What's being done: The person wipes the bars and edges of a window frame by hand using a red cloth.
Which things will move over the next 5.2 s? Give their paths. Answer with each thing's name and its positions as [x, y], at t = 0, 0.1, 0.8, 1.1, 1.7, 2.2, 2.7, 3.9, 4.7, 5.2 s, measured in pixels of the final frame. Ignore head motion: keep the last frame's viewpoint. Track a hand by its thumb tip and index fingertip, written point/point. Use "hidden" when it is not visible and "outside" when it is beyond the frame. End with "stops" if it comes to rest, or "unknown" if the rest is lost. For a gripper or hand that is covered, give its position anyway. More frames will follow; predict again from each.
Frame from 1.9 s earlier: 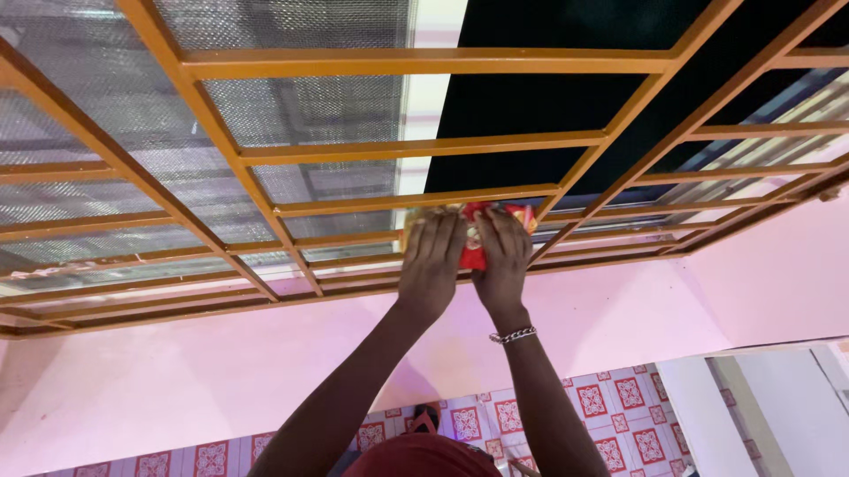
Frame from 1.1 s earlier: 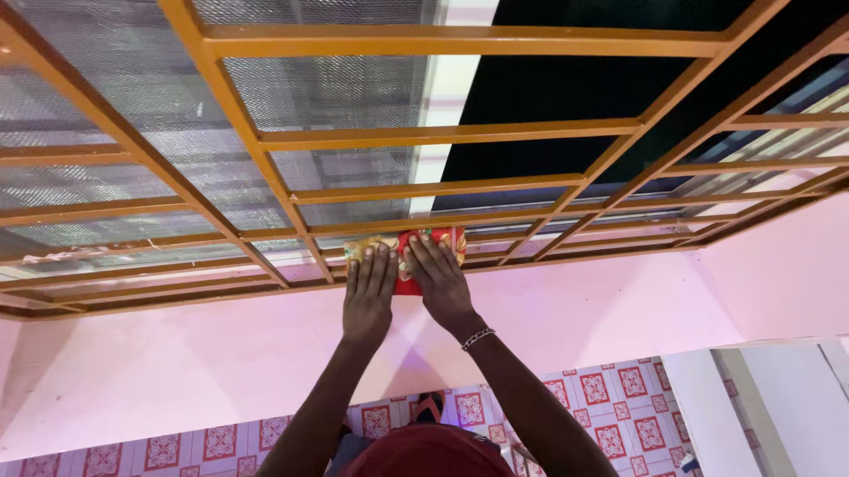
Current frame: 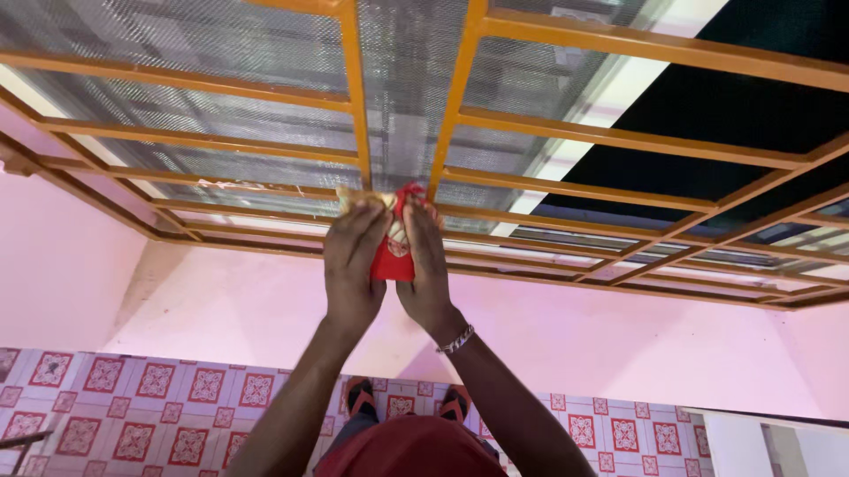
red and yellow patterned cloth: [393, 231] [380, 198] [385, 122] [385, 183] [389, 222] [426, 214] [418, 240] [445, 218] [428, 214] [383, 171]
left hand: [376, 258]/[384, 214] [368, 233]/[368, 185] [371, 149]/[365, 94] [377, 200]/[386, 164] [374, 234]/[388, 201] [406, 234]/[432, 205] [394, 252]/[410, 226] [407, 244]/[432, 217] [412, 227]/[423, 189] [355, 194]/[374, 149]
right hand: [401, 256]/[411, 210] [388, 227]/[402, 180] [389, 151]/[423, 93] [391, 214]/[409, 171] [398, 253]/[408, 209] [433, 241]/[449, 210] [424, 266]/[430, 229] [451, 249]/[454, 208] [432, 238]/[432, 196] [393, 198]/[388, 148]

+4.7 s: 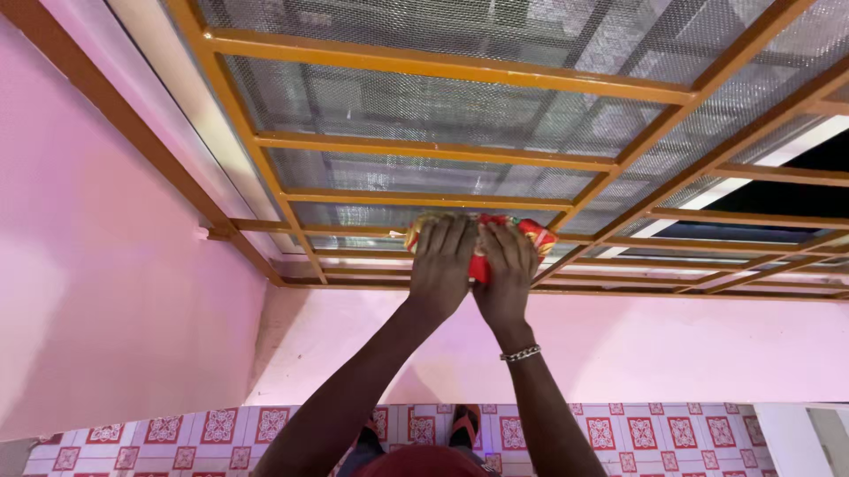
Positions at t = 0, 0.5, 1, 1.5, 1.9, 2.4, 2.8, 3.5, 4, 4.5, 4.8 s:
red and yellow patterned cloth: [479, 244] [439, 208] [506, 212] [371, 206] [328, 140] [300, 181] [328, 223] [346, 242] [340, 244] [339, 255] [342, 247]
left hand: [464, 258]/[472, 220] [412, 233]/[432, 188] [497, 246]/[498, 193] [354, 241]/[360, 188] [325, 173]/[261, 99] [302, 194]/[240, 141] [325, 225]/[303, 184] [354, 257]/[339, 228] [350, 249]/[343, 222] [347, 258]/[339, 230] [351, 252]/[341, 221]
right hand: [483, 266]/[482, 226] [449, 232]/[444, 186] [489, 234]/[511, 196] [382, 241]/[375, 189] [330, 185]/[318, 132] [324, 223]/[305, 173] [333, 254]/[325, 207] [344, 258]/[326, 231] [343, 270]/[331, 234] [345, 274]/[328, 237] [343, 269]/[323, 238]

